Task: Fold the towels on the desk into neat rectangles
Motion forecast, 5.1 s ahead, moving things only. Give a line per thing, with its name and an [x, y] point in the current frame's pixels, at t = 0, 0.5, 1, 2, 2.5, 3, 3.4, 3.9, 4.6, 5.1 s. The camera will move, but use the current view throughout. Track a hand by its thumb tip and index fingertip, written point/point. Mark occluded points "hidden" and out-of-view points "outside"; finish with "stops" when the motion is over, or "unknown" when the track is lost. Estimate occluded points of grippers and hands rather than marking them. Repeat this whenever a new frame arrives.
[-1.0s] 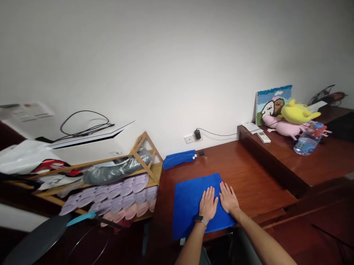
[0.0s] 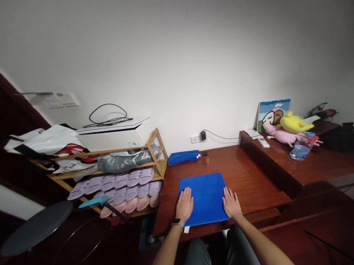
left hand: [193, 197]/[193, 188] [206, 201]/[203, 192] [186, 202]/[184, 192] [225, 197]/[223, 188] [185, 201]/[181, 193] [185, 202]/[181, 193] [195, 196]/[193, 186] [195, 192]/[191, 184] [187, 193]/[183, 184] [210, 183]/[208, 174]
right hand: [224, 197]/[224, 189] [224, 197]/[224, 188] [223, 195]/[223, 187] [225, 204]/[223, 194] [224, 203]/[225, 193] [219, 187]/[220, 180] [220, 188]/[220, 180] [220, 188]/[220, 180] [215, 178]/[216, 172] [216, 179]/[216, 173]

